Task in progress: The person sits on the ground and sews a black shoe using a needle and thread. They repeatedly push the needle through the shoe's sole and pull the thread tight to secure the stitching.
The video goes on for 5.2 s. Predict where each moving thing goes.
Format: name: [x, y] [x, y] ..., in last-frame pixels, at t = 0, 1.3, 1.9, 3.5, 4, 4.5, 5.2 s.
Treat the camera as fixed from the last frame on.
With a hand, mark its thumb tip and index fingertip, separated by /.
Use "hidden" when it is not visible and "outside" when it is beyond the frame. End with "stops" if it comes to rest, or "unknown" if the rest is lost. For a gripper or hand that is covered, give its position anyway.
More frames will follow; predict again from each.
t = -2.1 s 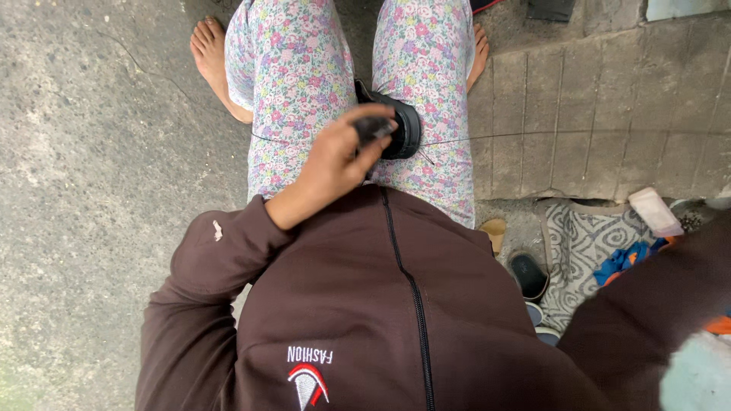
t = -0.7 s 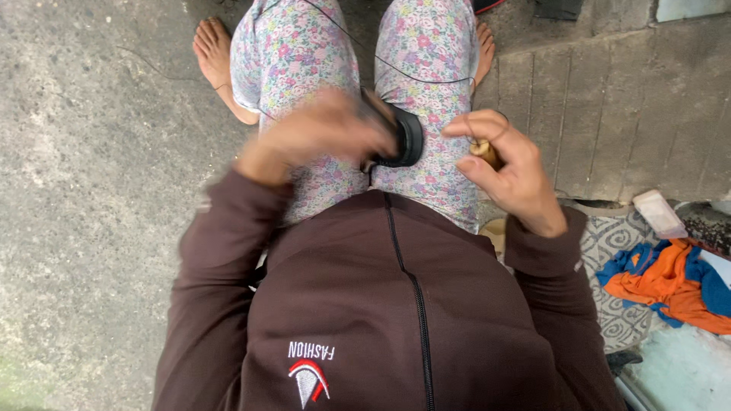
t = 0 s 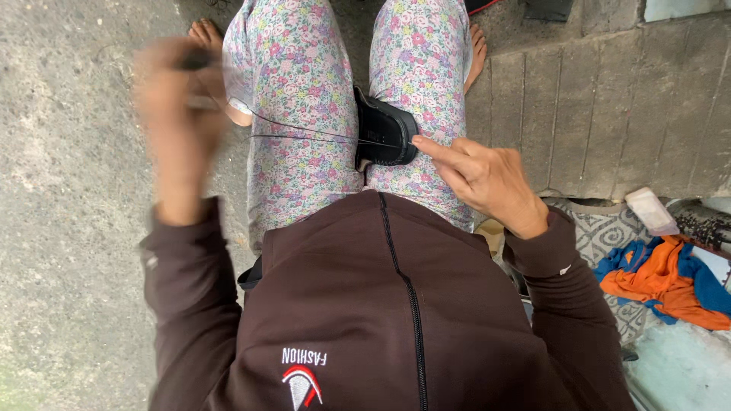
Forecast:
black shoe: [385, 131] [399, 160] [394, 142] [391, 143] [393, 145] [389, 139] [387, 142]
wooden-handled sewing awl: hidden [442, 184] [440, 177] [425, 190] [454, 180] [485, 171] [445, 153]
black thread: [303, 129] [269, 145] [281, 149] [291, 146] [478, 150] [438, 165] [401, 125]
left hand: [221, 77]/[223, 67] [409, 173]/[388, 168] [388, 172]/[387, 172] [387, 175]/[389, 177] [387, 176]/[376, 181] [370, 173]/[358, 184] [428, 15]/[420, 29]
right hand: [441, 165]/[418, 146] [433, 191]/[422, 180] [432, 181]/[414, 171] [423, 201]/[417, 187] [623, 140]/[618, 152] [466, 182]/[463, 162] [412, 173]/[415, 176]

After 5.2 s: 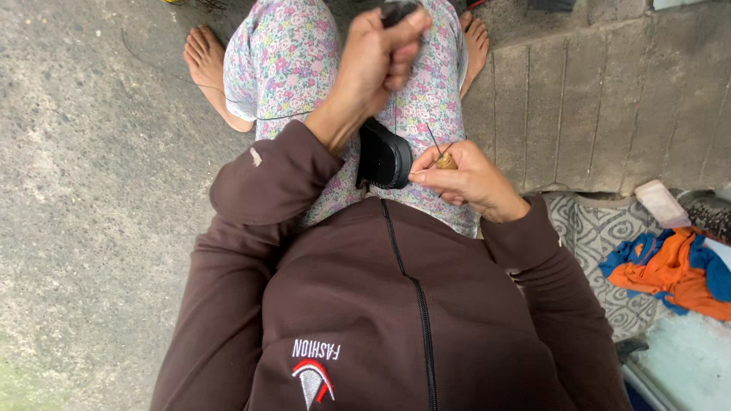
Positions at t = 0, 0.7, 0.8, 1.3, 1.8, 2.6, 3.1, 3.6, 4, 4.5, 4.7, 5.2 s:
wooden-handled sewing awl: [445, 161] [516, 195] [521, 198] hidden hidden hidden hidden hidden [484, 196] [440, 214] [427, 218] [426, 218]
black thread: [400, 135] [298, 140] [300, 140] [324, 163] [261, 149] [273, 164] [282, 160] [285, 159] [282, 172] [295, 159] [291, 158] [291, 152]
left hand: [423, 24]/[416, 38] [145, 69]/[141, 60] [46, 57]/[39, 56] [293, 138]/[295, 134] [405, 160]/[386, 150] [387, 198]/[394, 198] [391, 198]/[396, 174] [398, 187]/[399, 155] [372, 180]/[370, 180] [390, 193]/[379, 192] [391, 181]/[378, 178] [382, 186]/[375, 182]
right hand: [412, 182]/[415, 185] [497, 210]/[476, 169] [504, 210]/[483, 174] [446, 187]/[423, 169] [448, 180]/[417, 168] [435, 181]/[420, 170] [429, 186]/[414, 173] [449, 193]/[424, 175] [459, 220]/[448, 189] [418, 215]/[407, 213] [416, 220]/[403, 211] [416, 221]/[402, 210]

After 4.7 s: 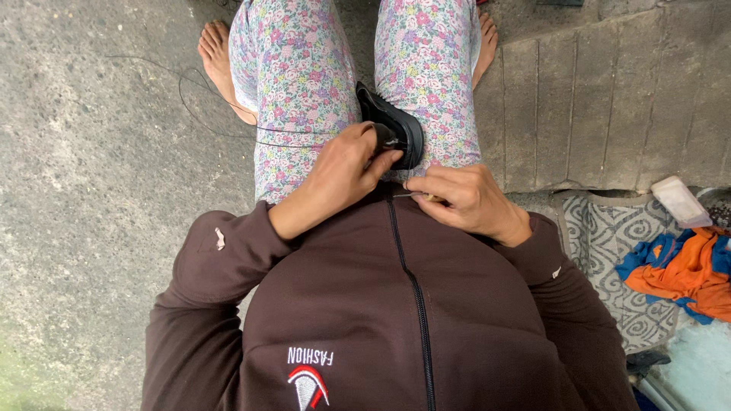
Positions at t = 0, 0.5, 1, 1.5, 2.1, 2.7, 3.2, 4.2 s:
wooden-handled sewing awl: [429, 196] [428, 198] [427, 199] [415, 198] [458, 170] [498, 145] [450, 128] [491, 168]
black thread: [295, 134] [296, 130] [288, 131] [295, 131] [300, 131] [442, 142] [411, 111] [312, 129]
left hand: [394, 160]/[382, 159] [386, 168]/[378, 164] [382, 155]/[369, 157] [402, 177]/[387, 187] [387, 161]/[385, 166] [377, 150]/[379, 154] [335, 95]/[331, 105] [95, 51]/[83, 34]
right hand: [418, 198]/[405, 189] [418, 201]/[405, 190] [418, 203]/[405, 190] [414, 200]/[400, 187] [472, 167]/[456, 155] [474, 163]/[469, 134] [421, 158]/[420, 156] [474, 185]/[451, 151]

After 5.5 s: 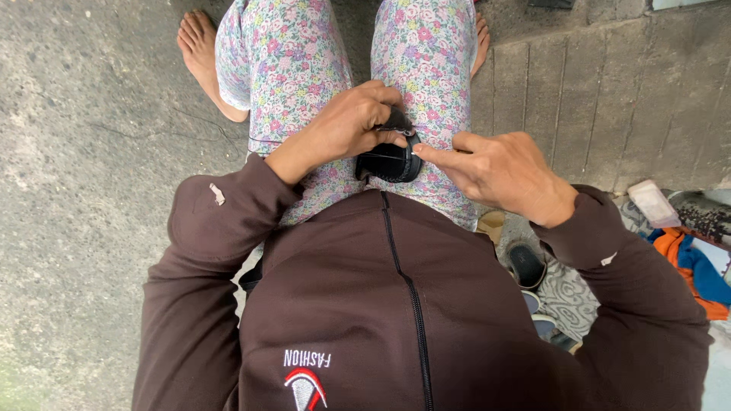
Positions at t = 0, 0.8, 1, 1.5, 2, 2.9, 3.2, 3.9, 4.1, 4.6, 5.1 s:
wooden-handled sewing awl: hidden hidden hidden [487, 160] [471, 166] hidden hidden [463, 145] [453, 148] [440, 126] [442, 180]
black thread: [263, 140] [267, 158] [272, 162] [445, 156] [283, 153] [295, 141] [511, 137] [430, 148] [418, 141] [387, 98] [369, 158]
left hand: [404, 151]/[388, 139] [394, 186]/[405, 184] [388, 165]/[388, 167] [401, 150]/[400, 131] [389, 190]/[376, 185] [380, 170]/[373, 175] [378, 159]/[387, 150] [333, 204]/[336, 198] [299, 144]/[301, 146] outside [337, 109]/[345, 114]
right hand: [448, 166]/[420, 154] [436, 167]/[421, 156] [435, 165]/[421, 155] [515, 183]/[481, 153] [437, 175]/[437, 161] [519, 149]/[506, 154] unknown

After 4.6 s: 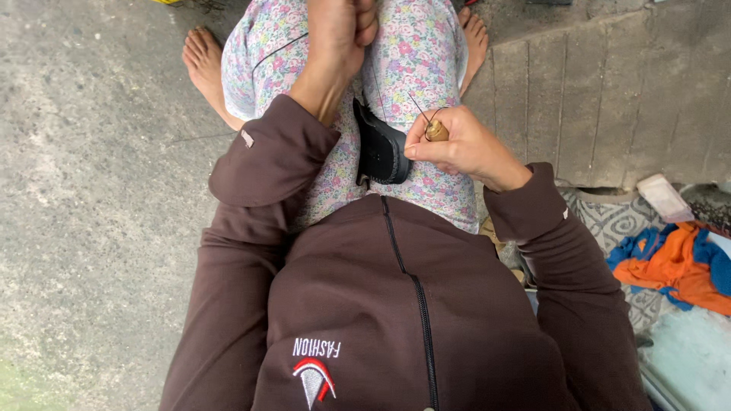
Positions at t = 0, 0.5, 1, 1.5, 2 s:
black shoe: [383, 146] [389, 160] [387, 138] [380, 134] [384, 143]
wooden-handled sewing awl: [435, 130] [441, 183] [431, 178] [437, 165] hidden
black thread: [383, 105] [362, 166] [335, 154] [320, 147] [310, 143]
left hand: outside/[343, 7] [329, 121]/[337, 125] [234, 205]/[240, 207] [389, 200]/[391, 195] [109, 95]/[95, 90]
right hand: [405, 156]/[414, 159] [418, 191]/[422, 168] [411, 192]/[419, 165] [402, 182]/[407, 169] [442, 199]/[424, 181]

